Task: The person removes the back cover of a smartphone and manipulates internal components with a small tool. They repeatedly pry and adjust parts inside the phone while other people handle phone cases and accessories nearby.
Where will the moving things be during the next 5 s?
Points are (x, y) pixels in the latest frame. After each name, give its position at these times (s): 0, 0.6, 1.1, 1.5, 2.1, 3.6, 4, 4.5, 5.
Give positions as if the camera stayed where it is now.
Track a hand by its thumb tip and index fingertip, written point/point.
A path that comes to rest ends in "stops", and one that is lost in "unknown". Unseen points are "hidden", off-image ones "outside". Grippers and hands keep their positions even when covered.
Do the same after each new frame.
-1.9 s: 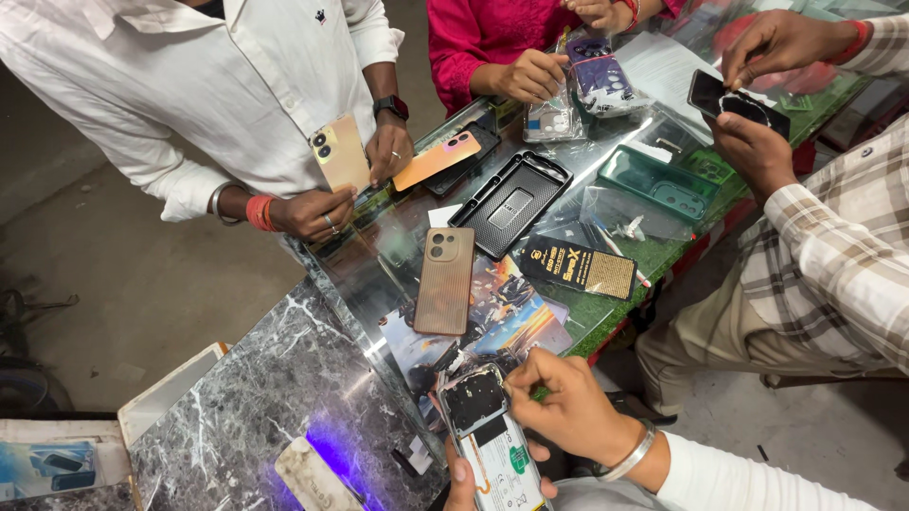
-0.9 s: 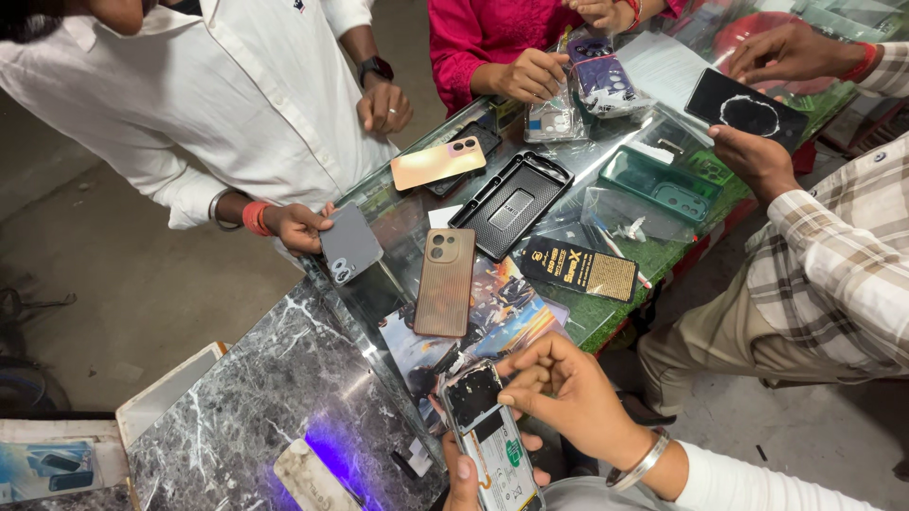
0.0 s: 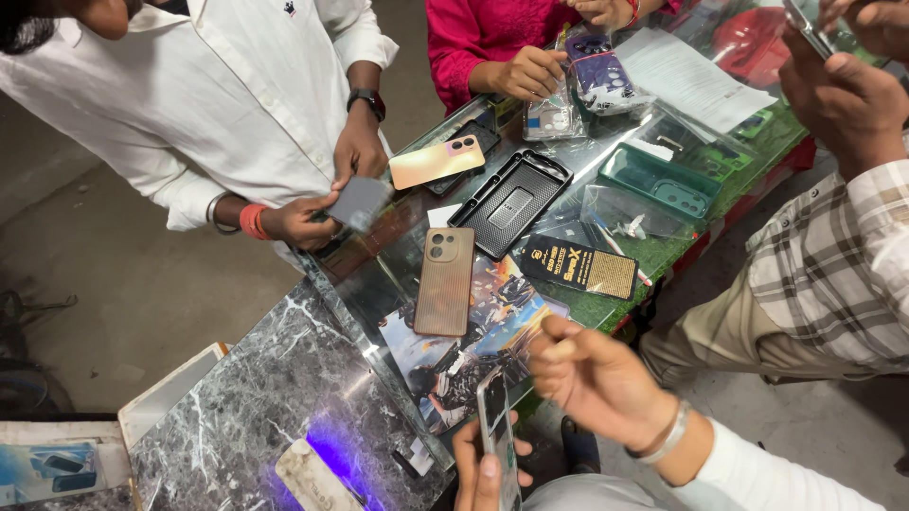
left hand: (489, 459)/(486, 419) (444, 457)/(483, 397) (458, 463)/(496, 414) (460, 459)/(505, 409) (462, 461)/(496, 406) (476, 467)/(492, 415) (475, 462)/(492, 426) (487, 464)/(492, 429) (510, 462)/(498, 424)
right hand: (555, 348)/(565, 337) (543, 421)/(541, 403) (512, 397)/(529, 388) (517, 376)/(527, 374) (532, 375)/(529, 353) (520, 393)/(524, 394) (516, 386)/(521, 376) (517, 378)/(538, 377) (515, 384)/(545, 363)

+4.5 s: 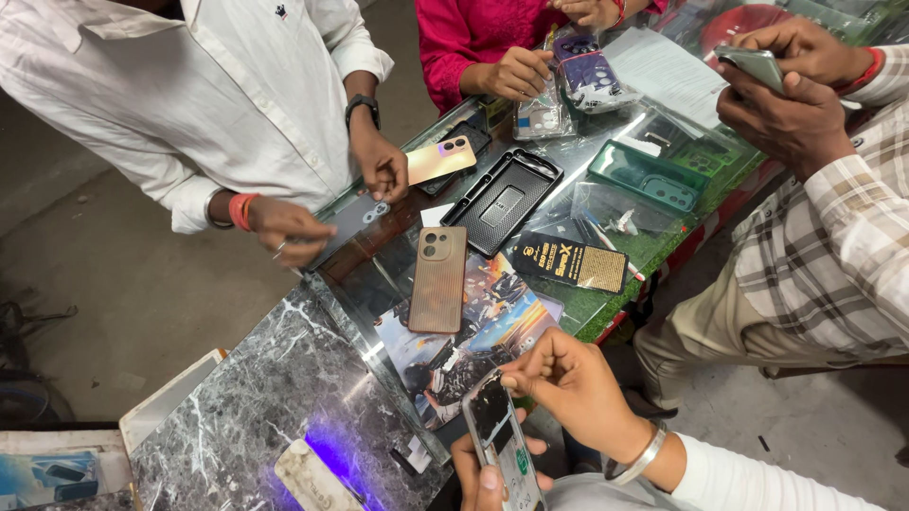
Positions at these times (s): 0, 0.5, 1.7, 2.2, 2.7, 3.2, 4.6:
left hand: (486, 461)/(491, 427) (508, 459)/(497, 422) (458, 461)/(489, 404) (455, 456)/(483, 410) (449, 452)/(480, 406) (447, 447)/(481, 404) (450, 454)/(485, 410)
right hand: (513, 374)/(533, 373) (512, 381)/(541, 359) (523, 396)/(517, 386) (510, 400)/(529, 391) (512, 394)/(520, 388) (514, 385)/(517, 379) (511, 391)/(527, 386)

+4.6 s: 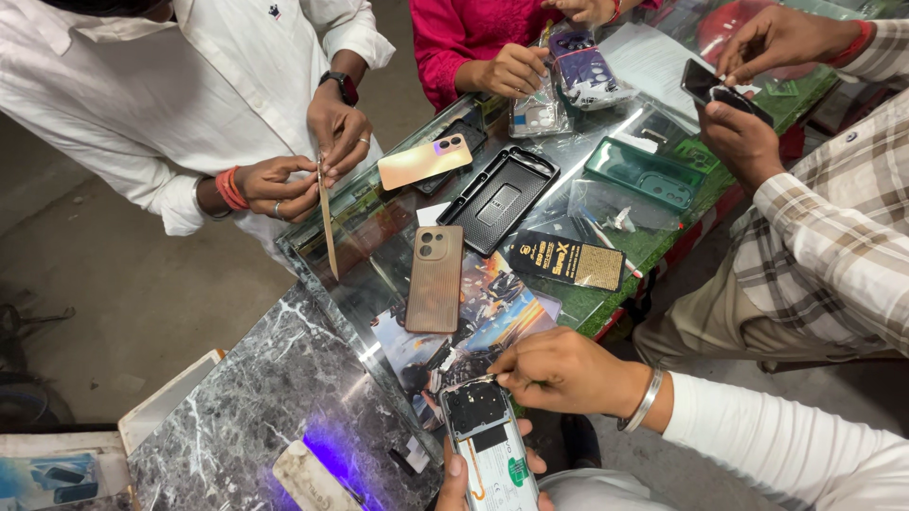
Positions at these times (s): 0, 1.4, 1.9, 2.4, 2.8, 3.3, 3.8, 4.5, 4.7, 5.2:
left hand: (449, 453)/(484, 409) (458, 440)/(482, 403) (452, 437)/(474, 407) (460, 442)/(472, 411) (459, 446)/(486, 407) (468, 446)/(490, 418) (476, 447)/(486, 419) (472, 445)/(474, 425) (478, 454)/(477, 422) (455, 453)/(486, 406)
right hand: (509, 390)/(525, 385) (452, 388)/(483, 375) (471, 392)/(481, 385) (462, 388)/(489, 372) (469, 373)/(505, 347) (473, 390)/(468, 384) (476, 380)/(480, 356) (458, 395)/(464, 366) (465, 392)/(474, 360) (488, 366)/(485, 341)

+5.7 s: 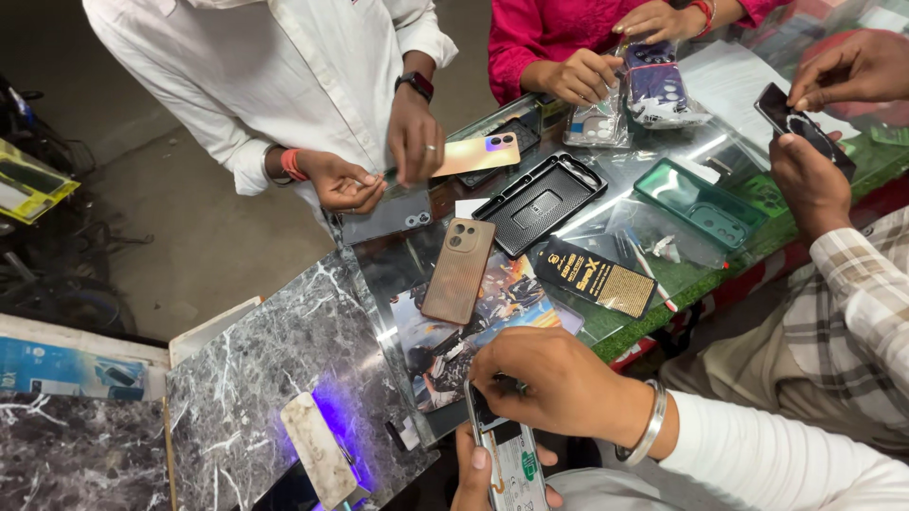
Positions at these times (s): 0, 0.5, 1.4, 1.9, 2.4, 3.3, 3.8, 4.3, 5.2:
opened smartphone with exposed battery: (507, 451) (521, 450) (508, 432) (489, 430) (480, 435) (477, 438) (484, 447) (483, 444) (476, 443)
left hand: (475, 443)/(497, 413) (496, 436)/(510, 420) (477, 426)/(499, 406) (464, 427)/(481, 400) (454, 429)/(475, 407) (463, 444)/(469, 407) (474, 447)/(473, 410) (457, 445)/(477, 408) (463, 448)/(462, 408)
right hand: (492, 399)/(483, 382) (492, 385)/(512, 366) (484, 364)/(503, 338) (468, 365)/(474, 346) (460, 372)/(486, 356) (496, 378)/(499, 357) (485, 392)/(506, 382) (507, 381)/(539, 357) (488, 403)/(487, 375)

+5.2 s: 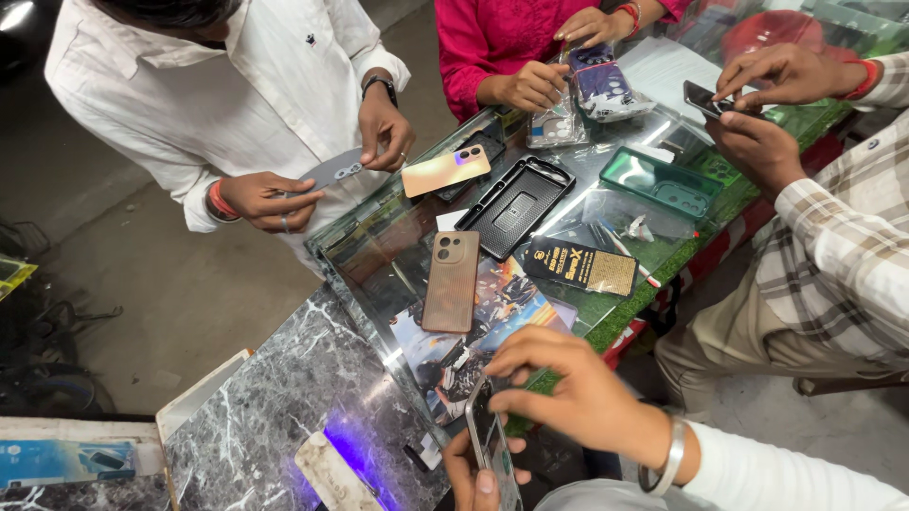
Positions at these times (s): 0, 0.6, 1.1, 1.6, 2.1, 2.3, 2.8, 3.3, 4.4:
opened smartphone with exposed battery: (494, 453) (491, 454) (486, 452) (482, 455) (490, 457) (490, 456) (482, 451) (474, 449) (487, 445)
left hand: (483, 459)/(474, 421) (474, 466)/(473, 425) (463, 467)/(478, 413) (450, 473)/(471, 416) (471, 476)/(475, 429) (470, 470)/(475, 431) (455, 463)/(473, 404) (422, 459)/(464, 405) (445, 459)/(471, 403)
right hand: (502, 406)/(496, 378) (504, 393)/(514, 395) (516, 375)/(517, 373) (575, 438)/(562, 415) (492, 391)/(477, 379) (488, 397)/(493, 386) (520, 384)/(516, 381) (552, 396)/(536, 388) (538, 398)/(530, 388)

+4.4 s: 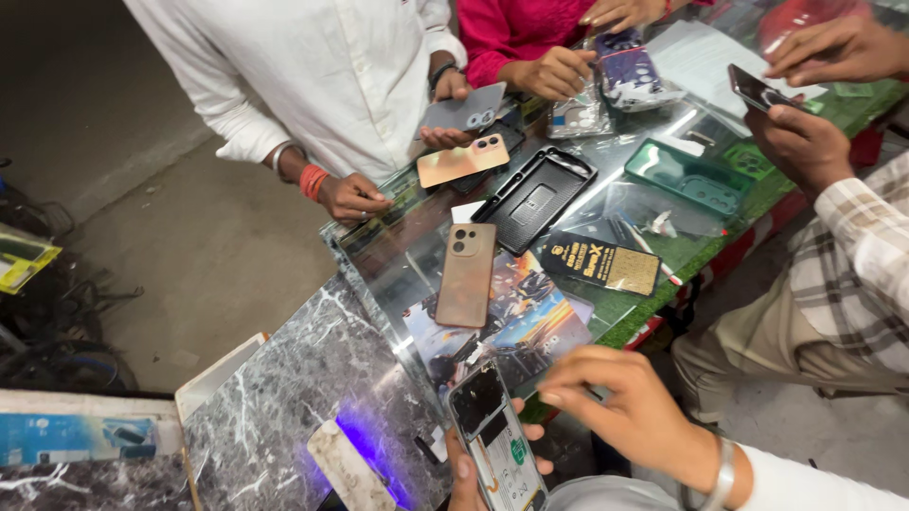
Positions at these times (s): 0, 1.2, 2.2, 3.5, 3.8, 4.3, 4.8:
opened smartphone with exposed battery: (497, 439) (502, 414) (490, 434) (473, 441) (476, 441) (479, 439) (495, 440)
left hand: (456, 451)/(482, 395) (513, 453)/(481, 404) (478, 456)/(475, 402) (424, 455)/(473, 400) (422, 459)/(476, 401) (428, 444)/(479, 392) (451, 450)/(514, 407)
right hand: (551, 395)/(544, 385) (507, 384)/(509, 378) (513, 364)/(495, 339) (508, 367)/(507, 378) (579, 377)/(577, 396) (611, 435)/(599, 428) (556, 399)/(542, 374)

